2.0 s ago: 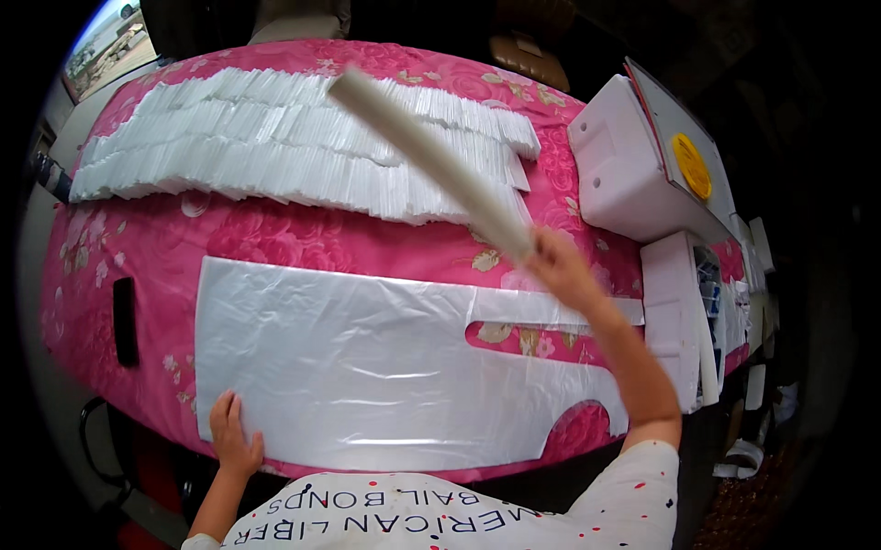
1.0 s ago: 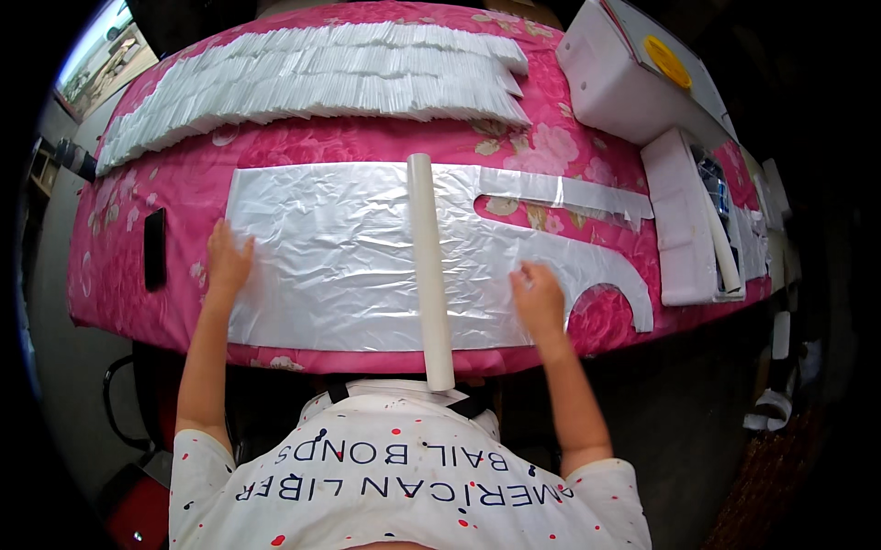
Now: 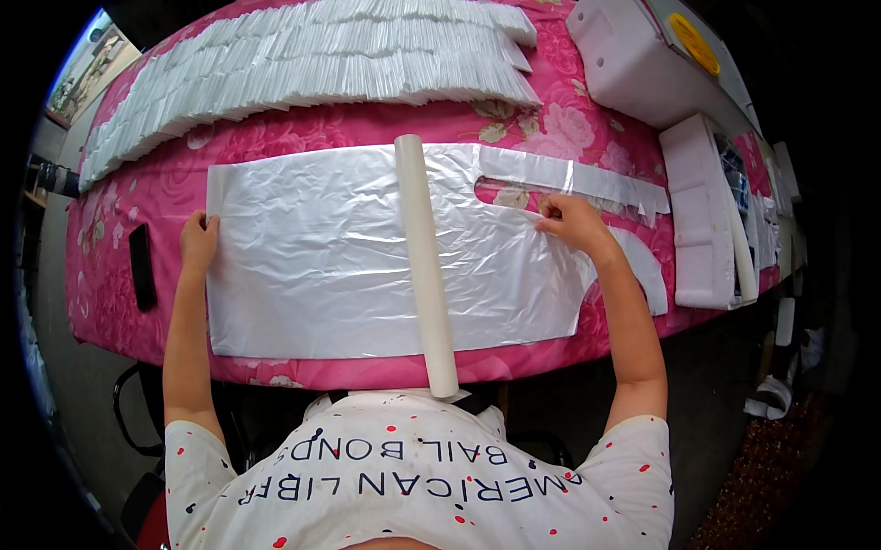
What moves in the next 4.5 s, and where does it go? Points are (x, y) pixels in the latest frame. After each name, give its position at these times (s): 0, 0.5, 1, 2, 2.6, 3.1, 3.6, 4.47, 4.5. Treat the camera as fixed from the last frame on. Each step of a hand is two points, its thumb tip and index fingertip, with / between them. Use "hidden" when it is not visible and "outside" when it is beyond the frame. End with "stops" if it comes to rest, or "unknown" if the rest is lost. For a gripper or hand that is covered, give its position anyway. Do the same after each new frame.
long off-white tube: (424, 263) (424, 263) (424, 263) (448, 268) (465, 284) (467, 284) (475, 285) stops
thin white plastic apron: (390, 250) (396, 251) (396, 251) (396, 251) (427, 265) (427, 267) (444, 276) (406, 274) (407, 274)
left hand: (215, 217)/(208, 219) (280, 244)/(262, 210) (279, 250)/(261, 219) (465, 337)/(466, 277) (490, 345)/(492, 298) (476, 353)/(486, 305) (486, 349)/(497, 306) (411, 311)/(393, 318) (410, 308)/(393, 315)
right hand: (539, 228)/(549, 220) (474, 167)/(493, 145) (552, 187)/(546, 159) (558, 266)/(566, 236) (599, 282)/(605, 279) (577, 254)/(590, 229) (633, 268)/(639, 270) (411, 330)/(419, 322) (415, 326)/(423, 320)

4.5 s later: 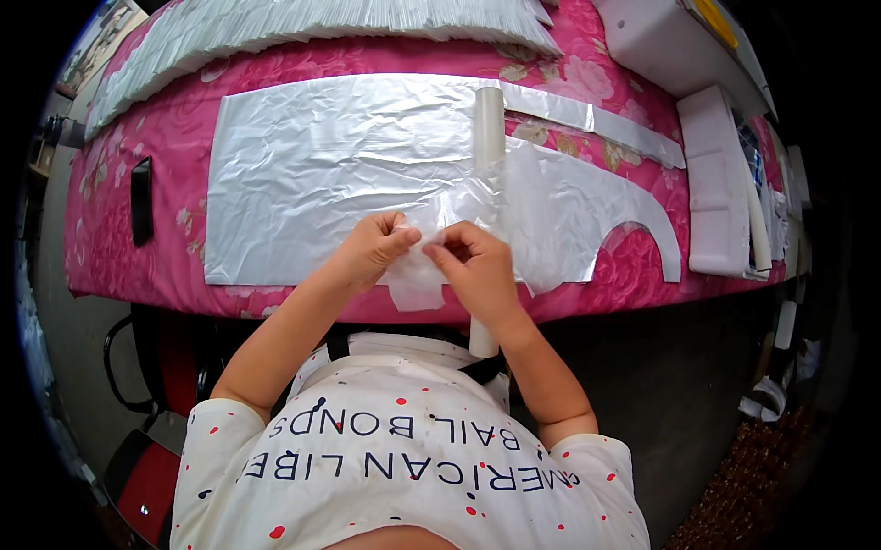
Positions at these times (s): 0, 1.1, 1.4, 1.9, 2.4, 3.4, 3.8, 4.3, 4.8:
long off-white tube: (489, 214) (485, 217) (487, 219) (483, 214) (486, 212) (486, 212) (487, 212) (414, 216) (299, 214)
thin white plastic apron: (420, 199) (400, 187) (397, 184) (397, 184) (406, 181) (388, 182) (378, 180) (366, 179) (310, 192)
left hand: (422, 230)/(402, 240) (260, 186)/(255, 170) (453, 218)/(465, 177) (461, 224)/(461, 180) unknown
right hand: (426, 250)/(435, 245) (467, 322)/(488, 316) (469, 322)/(491, 321) (473, 148)/(496, 186) (632, 106)/(630, 101) (230, 224)/(234, 199) (480, 233)/(477, 188) (344, 284)/(330, 239) (296, 234)/(275, 209)

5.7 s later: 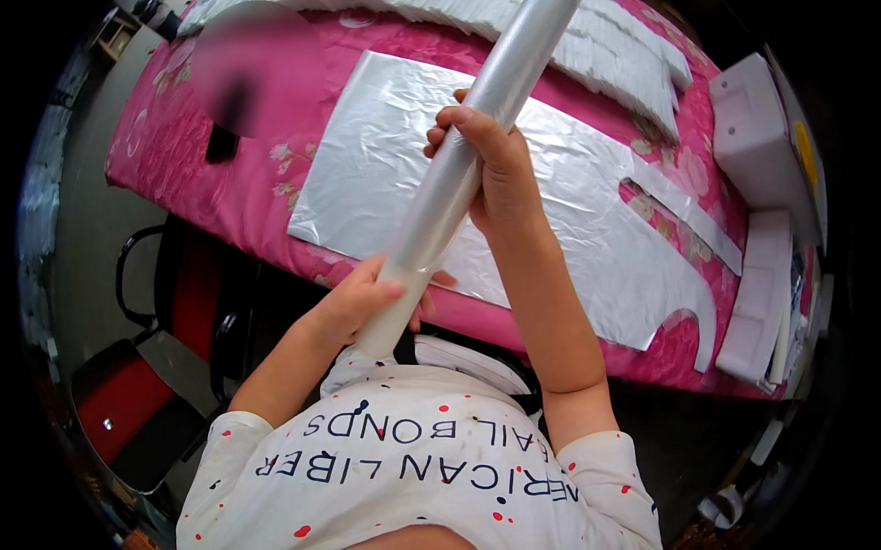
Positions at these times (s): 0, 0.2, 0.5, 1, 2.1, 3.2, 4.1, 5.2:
long off-white tube: (458, 165) (505, 181) (534, 184) (519, 200) (439, 268) (510, 236) (645, 207) (556, 153)
thin white plastic apron: (476, 133) (521, 146) (552, 162) (535, 178) (470, 240) (529, 213) (523, 211) (511, 234)
left hand: (404, 293)/(438, 263) (456, 325)/(484, 290) (470, 254)/(475, 261) (468, 321)/(474, 285) (396, 313)/(405, 324) (488, 274)/(510, 232) (468, 343)/(505, 289) (448, 332)/(480, 320)
right hand: (457, 109)/(455, 92) (530, 144)/(502, 107) (535, 169)/(534, 137) (526, 162)/(529, 148) (554, 172)/(546, 177) (588, 148)/(588, 150) (643, 246)/(661, 221) (520, 295)/(498, 264)

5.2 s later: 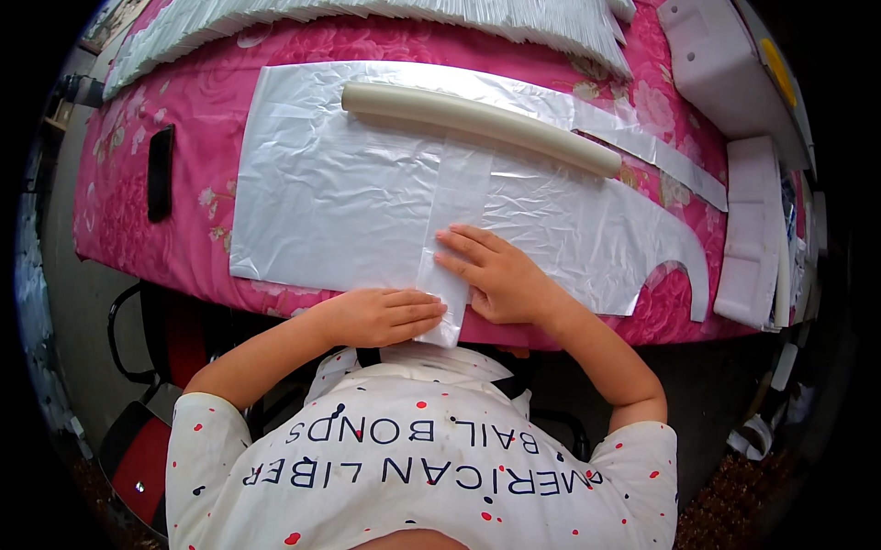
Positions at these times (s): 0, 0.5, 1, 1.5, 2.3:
thin white plastic apron: (454, 220) (455, 239) (466, 188) (467, 186) (457, 211)
left hand: (408, 336)/(437, 320) (429, 279)/(448, 231) (458, 272)/(457, 209) (441, 233)/(459, 198) (438, 240)/(428, 198)
right hand: (476, 284)/(442, 257) (478, 258)/(467, 242) (475, 212)/(479, 224) (488, 219)/(469, 190) (481, 223)/(479, 226)

